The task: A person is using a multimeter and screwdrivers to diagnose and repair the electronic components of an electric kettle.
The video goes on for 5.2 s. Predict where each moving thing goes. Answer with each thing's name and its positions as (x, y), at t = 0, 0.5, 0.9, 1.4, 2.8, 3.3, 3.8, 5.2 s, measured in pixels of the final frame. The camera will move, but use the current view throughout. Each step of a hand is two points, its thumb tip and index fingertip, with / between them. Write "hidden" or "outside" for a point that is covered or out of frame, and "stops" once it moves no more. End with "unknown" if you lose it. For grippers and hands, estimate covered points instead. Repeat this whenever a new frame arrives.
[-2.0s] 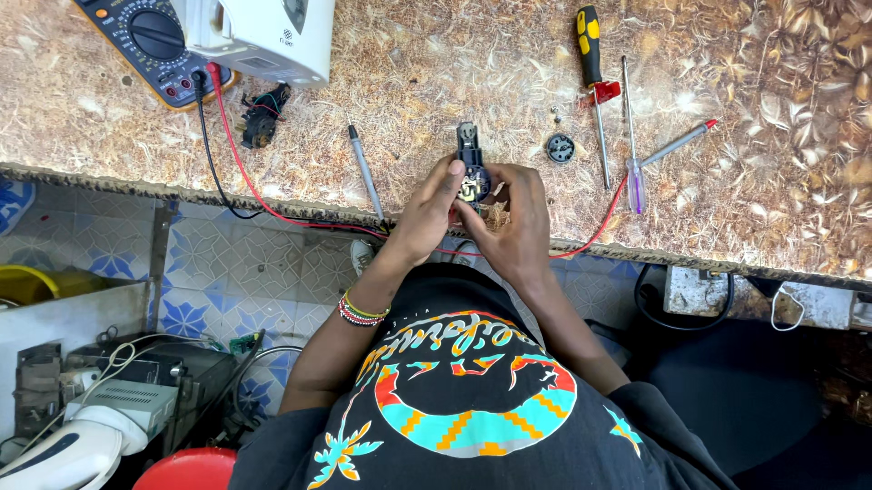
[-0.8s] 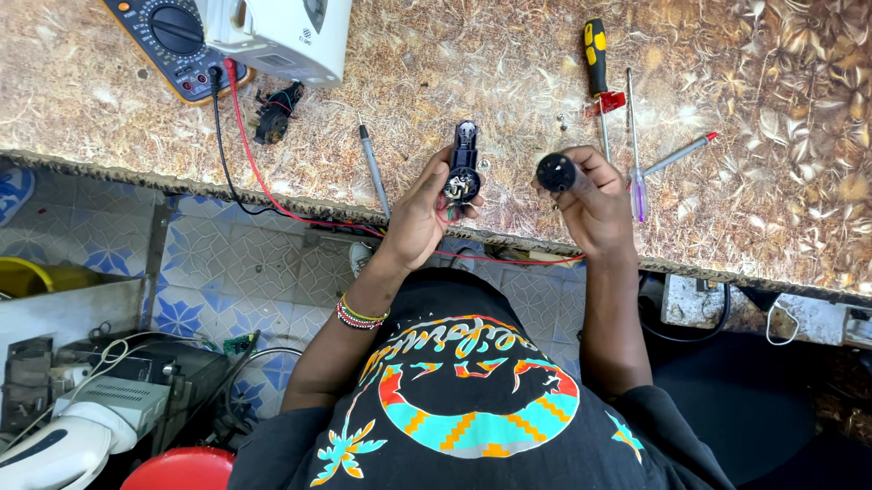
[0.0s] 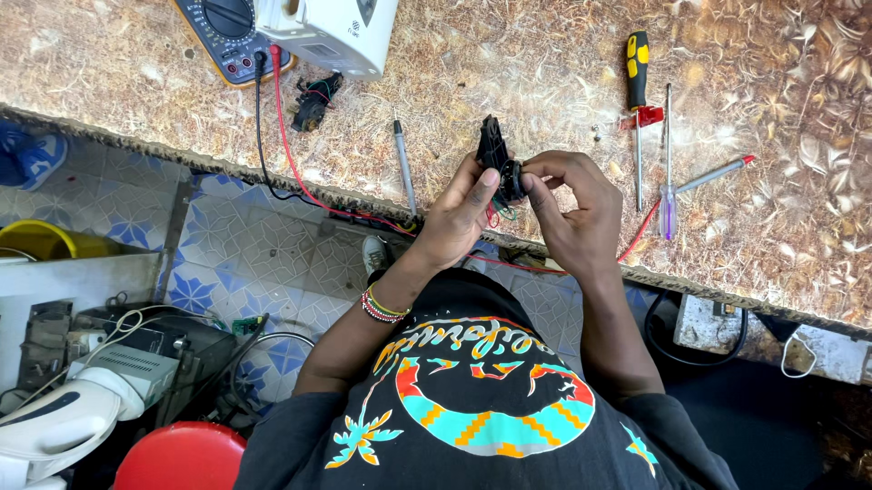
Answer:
black kettle thermostat switch assembly: (495, 159) (496, 161) (493, 161) (494, 159) (439, 143) (438, 137) (444, 139) (449, 161)
round black plastic cap: (512, 181) (513, 183) (506, 187) (503, 192) (447, 167) (447, 160) (455, 162) (454, 183)
left hand: (493, 176)/(509, 153) (496, 183)/(509, 156) (483, 172)/(505, 154) (504, 173)/(521, 158) (430, 144)/(459, 156) (426, 137)/(458, 151) (435, 141)/(464, 155) (440, 160)/(470, 175)
right hand: (525, 175)/(525, 168) (524, 172)/(525, 169) (515, 176)/(517, 176) (514, 178)/(515, 171) (666, 212)/(666, 206) (669, 219)/(670, 215) (616, 203)/(623, 194) (630, 197)/(622, 205)

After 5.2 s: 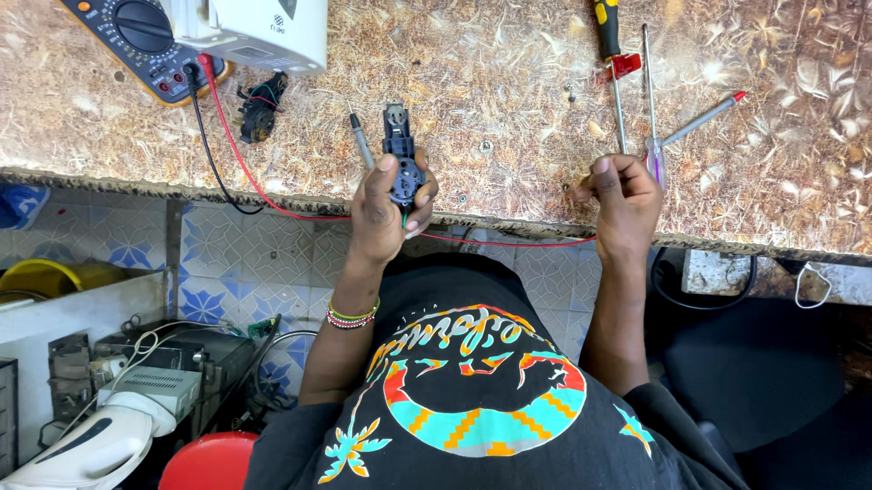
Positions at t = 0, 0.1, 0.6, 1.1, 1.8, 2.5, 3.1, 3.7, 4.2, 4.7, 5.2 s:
black kettle thermostat switch assembly: (401, 152) (418, 156) (452, 170) (444, 161) (449, 163) (388, 143) (415, 143) (388, 159) (419, 158) (420, 154) (419, 149)
round black plastic cap: (405, 180) (421, 183) (452, 196) (462, 189) (469, 191) (403, 172) (423, 171) (397, 185) (428, 184) (436, 179) (437, 175)
small metal screw: (485, 147) (485, 147) (485, 147) (485, 147) (485, 147) (485, 147) (485, 147) (484, 141) (437, 200) (442, 191) (449, 181)
left hand: (390, 154)/(427, 163) (406, 156)/(443, 167) (435, 168)/(478, 186) (438, 178)/(468, 170) (447, 183)/(474, 168) (379, 149)/(419, 150) (391, 140)/(442, 151) (356, 154)/(415, 166) (399, 160)/(446, 166) (404, 160)/(447, 160) (409, 159)/(445, 158)
right hand: (605, 158)/(598, 168) (577, 164)/(571, 173) (487, 193)/(485, 189) (475, 187)/(474, 179) (477, 186)/(480, 179) (591, 149)/(582, 137) (495, 161)/(498, 145) (486, 147)/(491, 135) (434, 205)/(442, 196) (452, 189)/(447, 181) (456, 180)/(452, 171)

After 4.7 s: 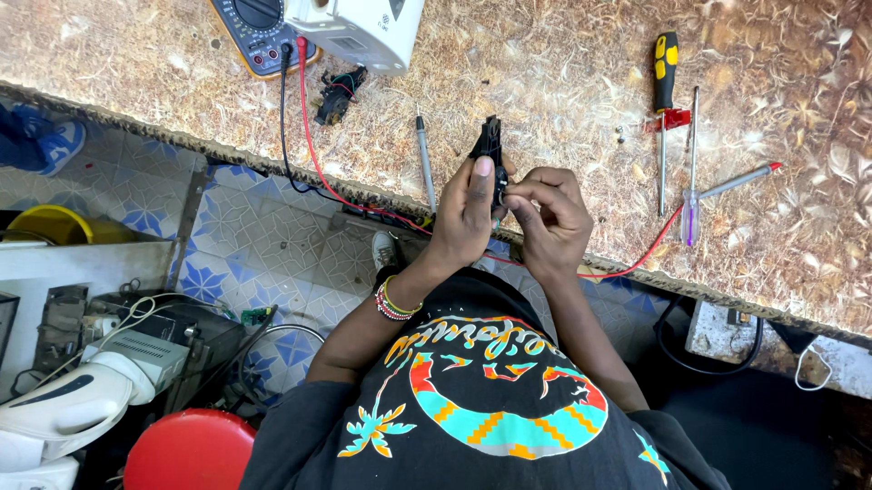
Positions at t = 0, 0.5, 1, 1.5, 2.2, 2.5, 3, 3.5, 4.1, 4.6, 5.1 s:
black kettle thermostat switch assembly: (492, 158) (491, 153) (489, 154) (493, 155) (496, 158) (472, 149) (470, 144) (447, 136) (449, 135) (446, 134) (427, 115)
round black plastic cap: (501, 184) (503, 180) (501, 182) (503, 185) (505, 188) (479, 178) (474, 177) hidden hidden hidden hidden
purple-handled screwdriver: (692, 180) (692, 180) (692, 180) (692, 180) (692, 180) (692, 180) (730, 170) (604, 241) (600, 240) (629, 240) (552, 279)
left hand: (477, 160)/(514, 169) (482, 160)/(512, 167) (480, 162)/(508, 165) (476, 165)/(513, 170) (482, 162)/(515, 166) (461, 150)/(495, 164) (470, 146)/(487, 163) (456, 140)/(470, 161) (461, 145)/(472, 162) (453, 143)/(469, 163) (432, 115)/(454, 139)
right hand: (515, 195)/(512, 187) (516, 189)/(513, 181) (509, 191)/(513, 179) (513, 196)/(518, 179) (510, 193)/(514, 188) (673, 160)/(667, 159) (725, 194)/(738, 193) (660, 274)/(673, 252) (638, 267)/(657, 249) (680, 275)/(697, 256) (546, 305)/(533, 301)

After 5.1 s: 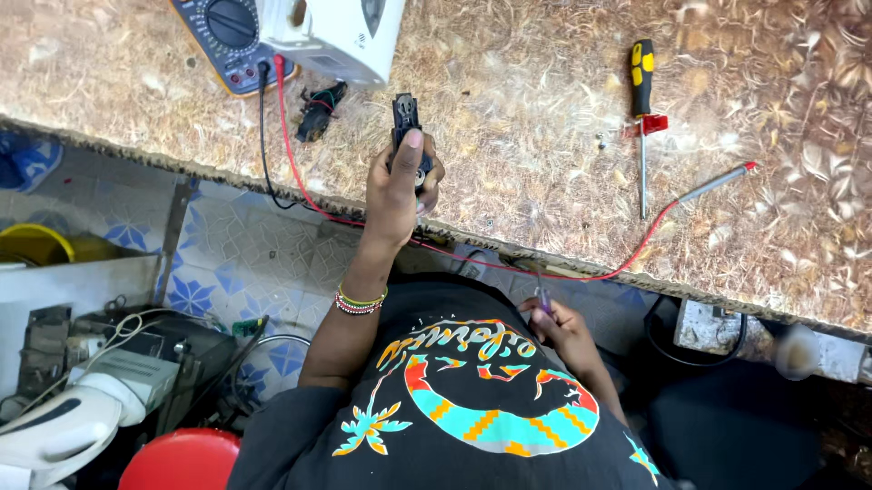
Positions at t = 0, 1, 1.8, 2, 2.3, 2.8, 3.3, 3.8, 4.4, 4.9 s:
black kettle thermostat switch assembly: (407, 133) (407, 146) (395, 147) (402, 151) (401, 154) (412, 158) (424, 158) (422, 158) (418, 158) (427, 155)
purple-handled screwdriver: (540, 286) (495, 294) (498, 282) (521, 268) (525, 261) (534, 265) (546, 265) (534, 281) (536, 280) (542, 270)
left hand: (412, 133)/(435, 155) (417, 153)/(430, 174) (416, 158)/(422, 179) (420, 165)/(421, 188) (373, 164)/(431, 168) (387, 162)/(441, 169) (398, 162)/(454, 172) (397, 163)/(451, 172) (391, 163)/(446, 173) (394, 160)/(442, 180)
right hand: (535, 312)/(522, 308) (615, 269)/(644, 255) (623, 276)/(614, 231) (644, 251)/(624, 250) (637, 249)/(612, 248) (644, 254)/(618, 258) (631, 264)/(648, 249) (617, 282)/(646, 267) (612, 298)/(634, 257) (601, 283)/(606, 262)

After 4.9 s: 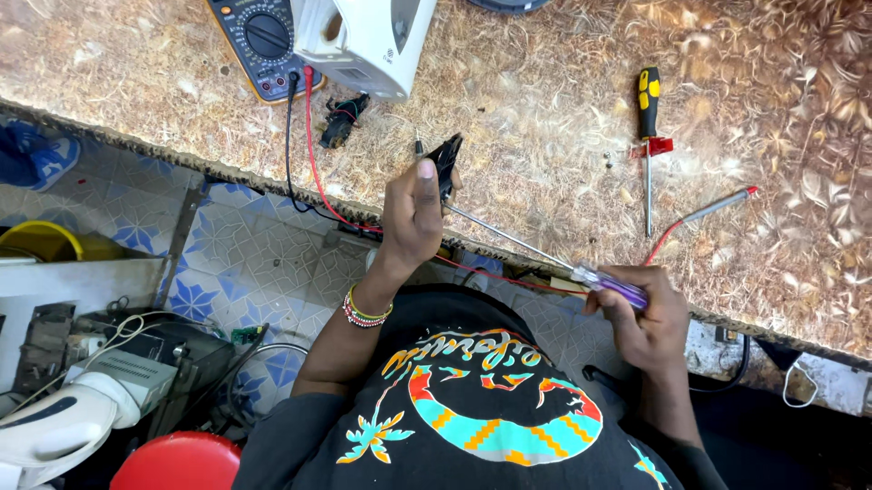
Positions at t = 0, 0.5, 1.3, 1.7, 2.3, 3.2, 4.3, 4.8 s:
black kettle thermostat switch assembly: (444, 165) (454, 167) (459, 172) (461, 164) (471, 157) (482, 153) (539, 162) (538, 163)
purple-handled screwdriver: (556, 261) (578, 289) (541, 335) (539, 289) (556, 287) (572, 274) (830, 217) (770, 225)
left hand: (414, 167)/(456, 190) (434, 169)/(463, 194) (444, 172)/(472, 198) (434, 162)/(471, 191) (444, 150)/(484, 180) (467, 154)/(488, 184) (544, 167)/(521, 174) (533, 162)/(501, 149)
right hand: (605, 295)/(610, 275) (573, 292)/(581, 272) (561, 289)/(587, 270) (567, 292)/(546, 281) (581, 278)/(554, 263) (572, 285)/(585, 269) (736, 238)/(745, 226) (716, 225)/(699, 203)

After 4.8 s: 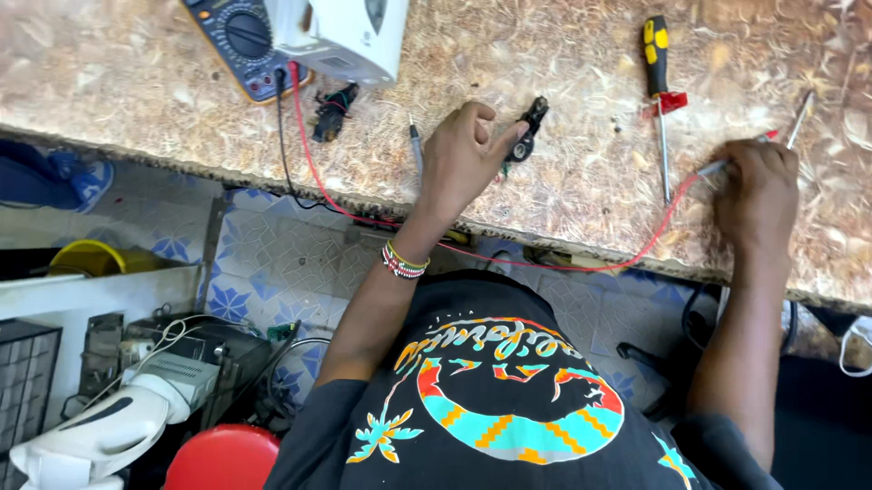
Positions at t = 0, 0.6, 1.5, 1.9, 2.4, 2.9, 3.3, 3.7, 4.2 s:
gray multimeter probe with red tip and lead: (729, 158) (666, 180) (512, 233) (510, 237) (513, 234) (557, 168) (534, 149) (542, 152) (535, 155)
gray multimeter probe with black tip and lead: (417, 151) (417, 151) (404, 193) (403, 200) (406, 199) (417, 175) (460, 163) (451, 178) (455, 175)
left hand: (522, 131)/(490, 121) (357, 177)/(363, 167) (425, 186)/(418, 179) (428, 190)/(424, 183) (433, 188)/(428, 181) (456, 162)/(456, 131) (494, 149)/(492, 132) (498, 160)/(490, 153) (501, 157)/(490, 154)
right hand: (739, 178)/(718, 156) (772, 164)/(760, 156) (513, 233)/(494, 195) (513, 239)/(495, 203) (517, 234)/(496, 200) (533, 163)/(547, 141) (499, 161)/(525, 124) (501, 168)/(528, 132) (501, 170)/(521, 140)

